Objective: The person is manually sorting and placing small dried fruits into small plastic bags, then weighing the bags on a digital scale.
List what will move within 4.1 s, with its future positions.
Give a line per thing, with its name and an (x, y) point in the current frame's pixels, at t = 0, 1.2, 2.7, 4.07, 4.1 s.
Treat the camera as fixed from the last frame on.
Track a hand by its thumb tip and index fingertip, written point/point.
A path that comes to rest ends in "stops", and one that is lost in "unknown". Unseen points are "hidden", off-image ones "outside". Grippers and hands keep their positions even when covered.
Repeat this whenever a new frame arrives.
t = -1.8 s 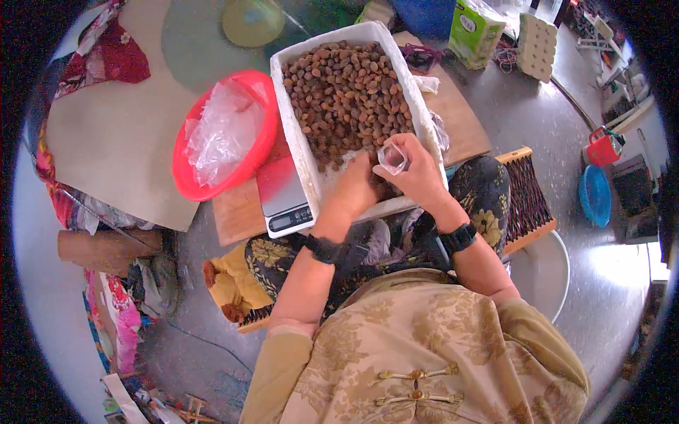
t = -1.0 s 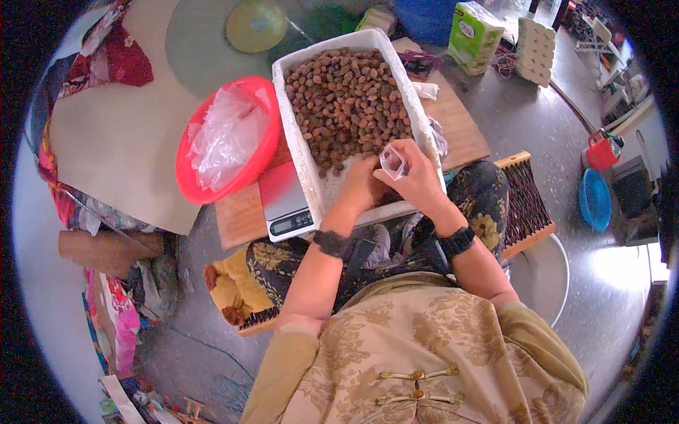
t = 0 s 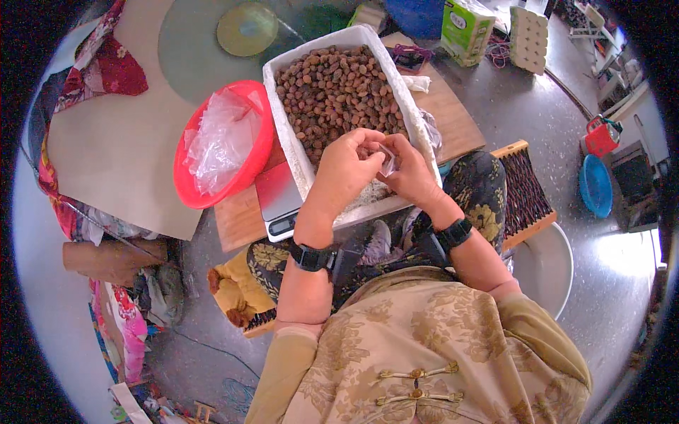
handful of brown dried fruits: hidden hidden (332, 166) (369, 157) (371, 157)
left hand: (382, 155)/(381, 142) (359, 162)/(359, 134) (316, 144)/(334, 140) (334, 122)/(362, 124) (334, 122)/(362, 124)

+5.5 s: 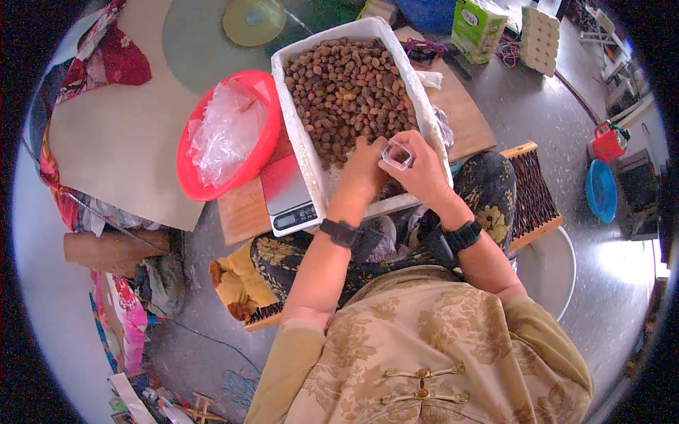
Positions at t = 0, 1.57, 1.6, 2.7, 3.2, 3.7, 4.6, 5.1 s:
handful of brown dried fruits: hidden (328, 151) (328, 151) (355, 141) (372, 145) hidden hidden hidden
left hand: (392, 162)/(388, 146) (317, 132)/(333, 131) (317, 133)/(332, 131) (335, 117)/(352, 123) (347, 116)/(367, 122) (349, 117)/(375, 124) (348, 144)/(358, 153) (388, 159)/(378, 138)
right hand: (381, 164)/(395, 143) (381, 166)/(394, 144) (381, 166)/(393, 144) (378, 170)/(391, 142) (377, 169)/(391, 141) (379, 168)/(392, 141) (405, 141)/(403, 138) (389, 131)/(381, 125)

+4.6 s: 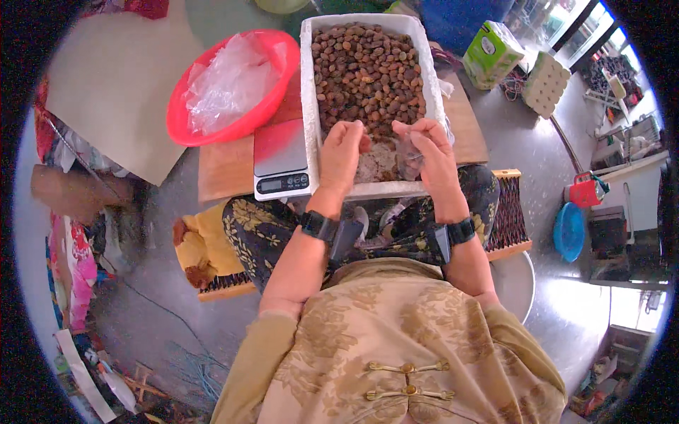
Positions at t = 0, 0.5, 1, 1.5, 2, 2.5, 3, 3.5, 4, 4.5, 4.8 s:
small clear plastic bag: (407, 155) (395, 144) (362, 131) (362, 135) (367, 153) (312, 131) (273, 123) (285, 146) stops
small clear plastic bag: hidden hidden (402, 158) (404, 140) (406, 124) (408, 108) (401, 109) (402, 110) (402, 109) (405, 109) (406, 121)
left hand: (356, 122)/(362, 133) (393, 145)/(388, 123) (351, 124)/(364, 120) (345, 120)/(359, 110) (354, 126)/(360, 131) (284, 109)/(295, 113) (261, 110)/(272, 111) (285, 148)/(284, 133) (264, 172)/(260, 148) (270, 176)/(267, 149) (276, 166)/(279, 148)
right hand: (413, 133)/(413, 129) (404, 119)/(398, 111) (404, 120)/(397, 117) (380, 148)/(381, 139) (384, 149)/(385, 140) (386, 149)/(385, 143) (387, 149)/(386, 144) (386, 149)/(386, 144) stops

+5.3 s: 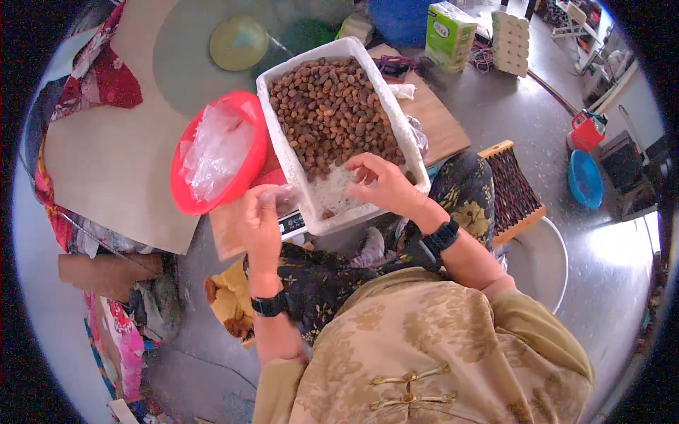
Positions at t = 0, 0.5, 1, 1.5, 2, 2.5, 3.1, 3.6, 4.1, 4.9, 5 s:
small clear plastic bag: (284, 198) (404, 127) (440, 118) (425, 129) (429, 136) stops
small clear plastic bag: (381, 156) (389, 173) (389, 173) (389, 173) (379, 158) (355, 168) (390, 133) (392, 129) (391, 131) (394, 132) (396, 135)
left hand: (270, 190)/(276, 188) (334, 175)/(333, 173) (346, 187)/(345, 183) (347, 188)/(347, 183) (349, 189)/(348, 182) (358, 169)/(367, 164) (384, 170)/(390, 183) (395, 179)/(402, 171) (379, 167)/(380, 161) (374, 159)/(383, 151) (391, 178)/(402, 168)
right hand: (351, 190)/(350, 172) (415, 128)/(418, 127) (450, 117)/(451, 115) (431, 131)/(433, 125) (382, 163)/(391, 163) (370, 174)/(369, 168) (406, 136)/(409, 137) (412, 132)/(413, 136) stops

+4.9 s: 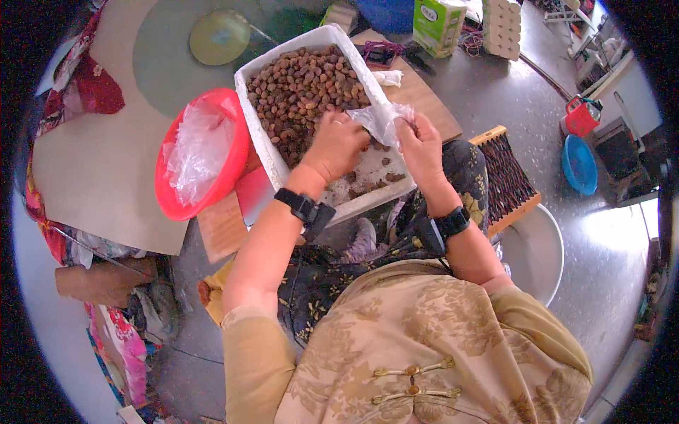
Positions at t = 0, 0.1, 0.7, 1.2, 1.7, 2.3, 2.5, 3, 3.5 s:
small clear plastic bag: (379, 122) (382, 125) (375, 121) (378, 120) (374, 121) (376, 121) (376, 122) (370, 128) (346, 165)
left hand: (359, 151)/(369, 142) (378, 170)/(389, 159) (392, 175)/(398, 169) (391, 176)/(394, 172) (363, 192)/(368, 182) (330, 162)/(337, 154) (338, 151)/(343, 142) (343, 153)/(339, 137) (359, 167)/(354, 154)
right hand: (398, 124)/(398, 125) (397, 122)/(398, 123) (397, 121)/(396, 121) (396, 120)/(396, 122) (395, 123)/(396, 123) (398, 123)/(398, 124) (397, 124)/(398, 126) (390, 129)/(395, 132) (354, 164)/(358, 157)

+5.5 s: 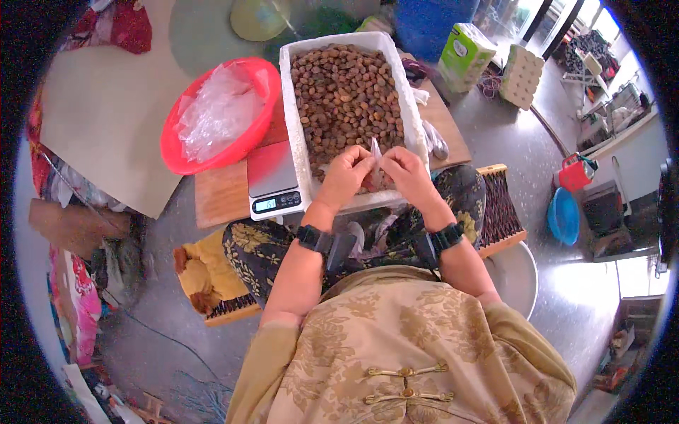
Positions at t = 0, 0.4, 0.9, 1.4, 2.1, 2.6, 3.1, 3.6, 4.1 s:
small clear plastic bag: (376, 161) (375, 161) (374, 163) (372, 163) (374, 167) (373, 164) (387, 153) stops
left hand: (374, 159)/(374, 164) (375, 163)/(371, 168) (375, 163)/(370, 170) (363, 153)/(363, 158) (365, 162)/(373, 155) (364, 159)/(362, 156) (347, 146)/(347, 144) (349, 175)/(348, 154) (349, 163)/(342, 153)
right hand: (380, 161)/(382, 166) (380, 159)/(381, 163) (380, 159)/(381, 166) (383, 156)/(381, 164) (370, 180)/(374, 137) (374, 174)/(370, 148) (381, 163)/(382, 147) (383, 156)/(386, 148) (378, 160)/(383, 149)

